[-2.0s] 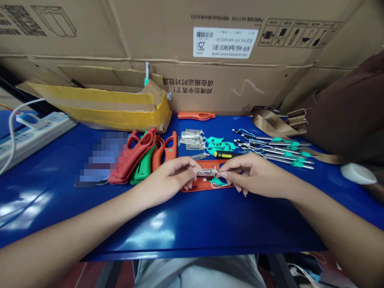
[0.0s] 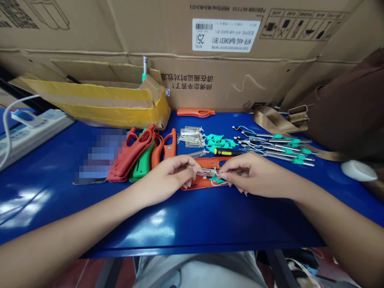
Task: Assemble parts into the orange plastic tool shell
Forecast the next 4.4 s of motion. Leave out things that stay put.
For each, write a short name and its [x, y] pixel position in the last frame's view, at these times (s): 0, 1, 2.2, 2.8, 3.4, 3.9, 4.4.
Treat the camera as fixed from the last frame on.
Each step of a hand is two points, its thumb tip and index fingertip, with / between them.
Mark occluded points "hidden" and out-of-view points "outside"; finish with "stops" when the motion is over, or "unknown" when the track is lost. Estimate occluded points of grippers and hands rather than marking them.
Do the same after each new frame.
left hand: [204, 168]/[200, 175] [205, 170]/[201, 177] [205, 169]/[201, 175] [205, 169]/[203, 171] [203, 169]/[203, 170] [205, 171]/[207, 169] [202, 170]/[205, 168]
right hand: [220, 177]/[222, 185] [222, 174]/[231, 185] [221, 173]/[223, 183] [219, 169]/[217, 173] [217, 168]/[215, 173] [217, 169]/[215, 170] [220, 166]/[217, 169]

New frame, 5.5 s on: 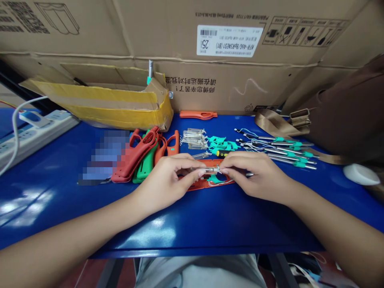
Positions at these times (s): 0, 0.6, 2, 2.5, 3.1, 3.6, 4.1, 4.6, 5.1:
small clear plastic tank with metal valve: [209, 170] [196, 182] [203, 182] [205, 181] stops
orange shell half with teal trigger: [209, 183] [207, 184] [212, 181] [212, 180] [211, 180] [212, 180] [212, 180] [217, 179] [217, 179]
metal nozzle rod with teal collar and wires: [251, 174] hidden [269, 172] [272, 170] [271, 170] [271, 170] [270, 170] [255, 173] [252, 178]
left hand: [205, 171]/[210, 171] [190, 184]/[201, 181] [201, 183]/[208, 182] [200, 181]/[205, 182] [199, 182]/[204, 182] [202, 183]/[208, 182] stops
right hand: [224, 169]/[219, 175] [220, 187]/[211, 175] [224, 183]/[213, 169] [220, 180]/[216, 182] [218, 179]/[214, 181] [216, 176]/[217, 177] [215, 175]/[218, 178] [234, 167]/[236, 171] [242, 182]/[240, 182]

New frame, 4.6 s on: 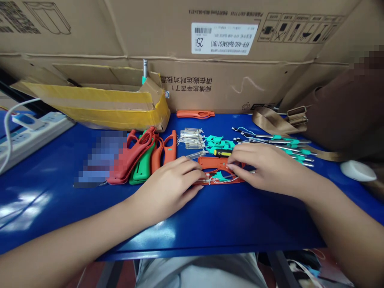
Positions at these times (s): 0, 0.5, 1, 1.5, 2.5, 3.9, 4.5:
left hand: [202, 184]/[208, 181] [201, 184]/[207, 181] [194, 186]/[213, 181] [197, 185]/[212, 183] [196, 183]/[210, 182] [192, 183]/[213, 181] [198, 183]/[211, 177]
right hand: [231, 166]/[233, 171] [239, 181]/[237, 181] [246, 174]/[245, 180] [242, 178]/[245, 181] [242, 174]/[241, 178] [236, 178]/[243, 179] [237, 180]/[243, 184]

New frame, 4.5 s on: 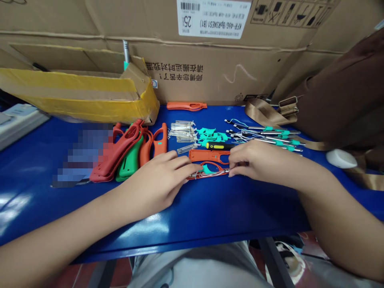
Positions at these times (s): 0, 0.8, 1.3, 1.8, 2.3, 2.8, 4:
left hand: [189, 177]/[202, 171] [188, 177]/[202, 172] [187, 177]/[201, 171] [182, 182]/[207, 175] stops
right hand: [229, 172]/[235, 176] [225, 170]/[234, 169] [219, 176]/[220, 179] [216, 174]/[216, 175] [219, 175]/[218, 178] stops

